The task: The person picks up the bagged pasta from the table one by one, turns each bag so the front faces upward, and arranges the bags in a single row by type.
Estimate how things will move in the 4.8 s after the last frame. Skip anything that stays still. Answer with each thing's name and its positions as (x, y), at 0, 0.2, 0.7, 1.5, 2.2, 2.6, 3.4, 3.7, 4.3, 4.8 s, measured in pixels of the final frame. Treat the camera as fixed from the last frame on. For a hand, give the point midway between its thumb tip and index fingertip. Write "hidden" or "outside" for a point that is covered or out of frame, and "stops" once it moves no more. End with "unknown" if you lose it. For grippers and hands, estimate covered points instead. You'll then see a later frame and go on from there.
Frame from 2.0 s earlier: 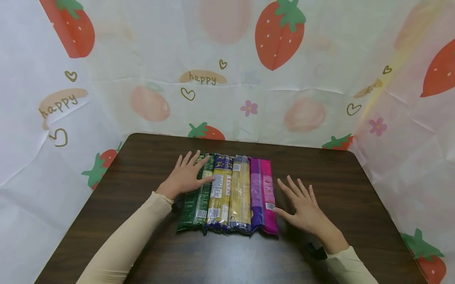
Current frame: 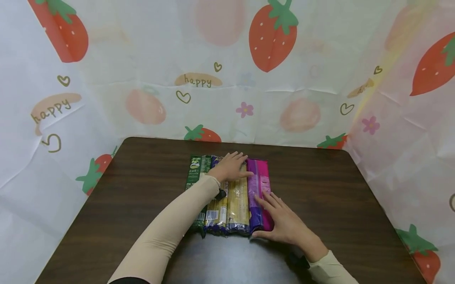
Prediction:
purple and pink pasta bag: (259, 196) (259, 196) (259, 196) (260, 196) (262, 196) (261, 195) (248, 186) stops
left hand: (246, 163) (248, 163) (249, 166) (249, 167) (249, 166) (246, 163) (231, 158) (232, 155) (227, 156) (224, 157)
right hand: (249, 209) (249, 210) (250, 209) (253, 210) (258, 210) (258, 209) (249, 201) (251, 196) (256, 191) (257, 189)

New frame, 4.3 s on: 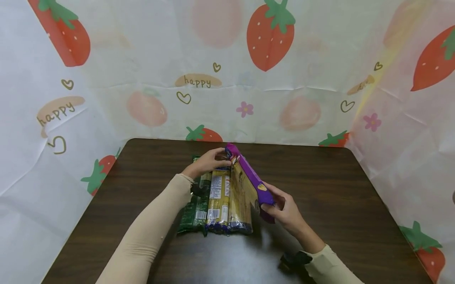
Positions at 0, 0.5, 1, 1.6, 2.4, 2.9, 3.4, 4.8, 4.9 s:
purple and pink pasta bag: (250, 181) (248, 182) (246, 181) (245, 179) (252, 179) (264, 181) (273, 185) (282, 186) (282, 186)
left hand: (227, 155) (225, 157) (222, 152) (222, 149) (233, 150) (249, 153) (258, 159) (266, 168) (265, 168)
right hand: (256, 189) (257, 187) (261, 187) (259, 191) (261, 195) (270, 196) (277, 196) (285, 197) (286, 197)

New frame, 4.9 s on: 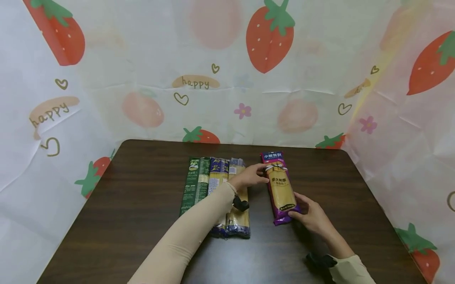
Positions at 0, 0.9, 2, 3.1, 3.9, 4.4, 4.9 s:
clear pasta bag with navy label: (238, 197) (238, 197) (237, 197) (238, 196) (243, 194) (245, 190) (248, 187)
left hand: (263, 169) (243, 162) (236, 165) (235, 166) (230, 164) stops
right hand: (284, 199) (268, 192) (234, 210) (232, 210) (241, 208) (246, 200) (252, 195)

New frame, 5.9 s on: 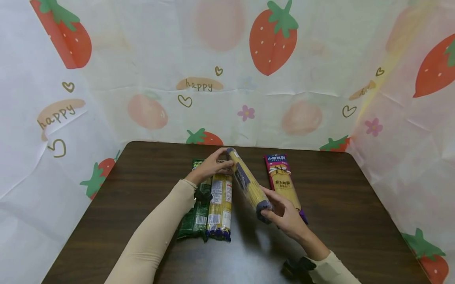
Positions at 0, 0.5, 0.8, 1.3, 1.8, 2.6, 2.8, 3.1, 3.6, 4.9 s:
left hand: (230, 155) (229, 153) (228, 154) (228, 155) (230, 156) (237, 159) (239, 159) (241, 159) (242, 161) (237, 165)
right hand: (254, 194) (248, 202) (247, 201) (249, 201) (248, 201) (253, 203) (255, 202) stops

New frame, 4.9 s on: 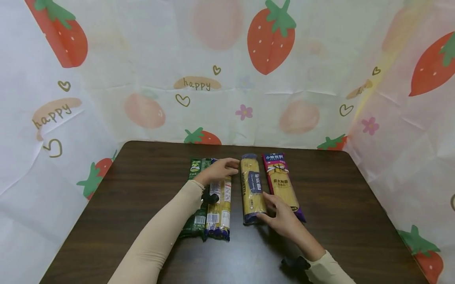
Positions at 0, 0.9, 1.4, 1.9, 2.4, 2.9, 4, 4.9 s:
yellow pasta bag with blue ends: (220, 199) (220, 199) (219, 199) (219, 199) (220, 200) (224, 199) (230, 192) (233, 188)
left hand: (236, 164) (220, 163) (219, 165) (220, 166) (220, 167) (216, 165) (218, 165) (217, 159)
right hand: (255, 199) (226, 208) (216, 215) (212, 215) (215, 213) (222, 211) (232, 200) (238, 193)

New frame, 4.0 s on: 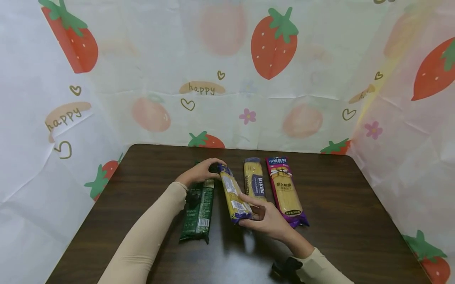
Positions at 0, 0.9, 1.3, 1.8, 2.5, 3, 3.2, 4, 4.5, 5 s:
left hand: (222, 168) (220, 161) (219, 158) (217, 155) (217, 156) (219, 157) (219, 157) (222, 159) stops
right hand: (236, 202) (242, 195) (242, 196) (241, 199) (239, 198) (235, 203) (234, 206) (232, 203) stops

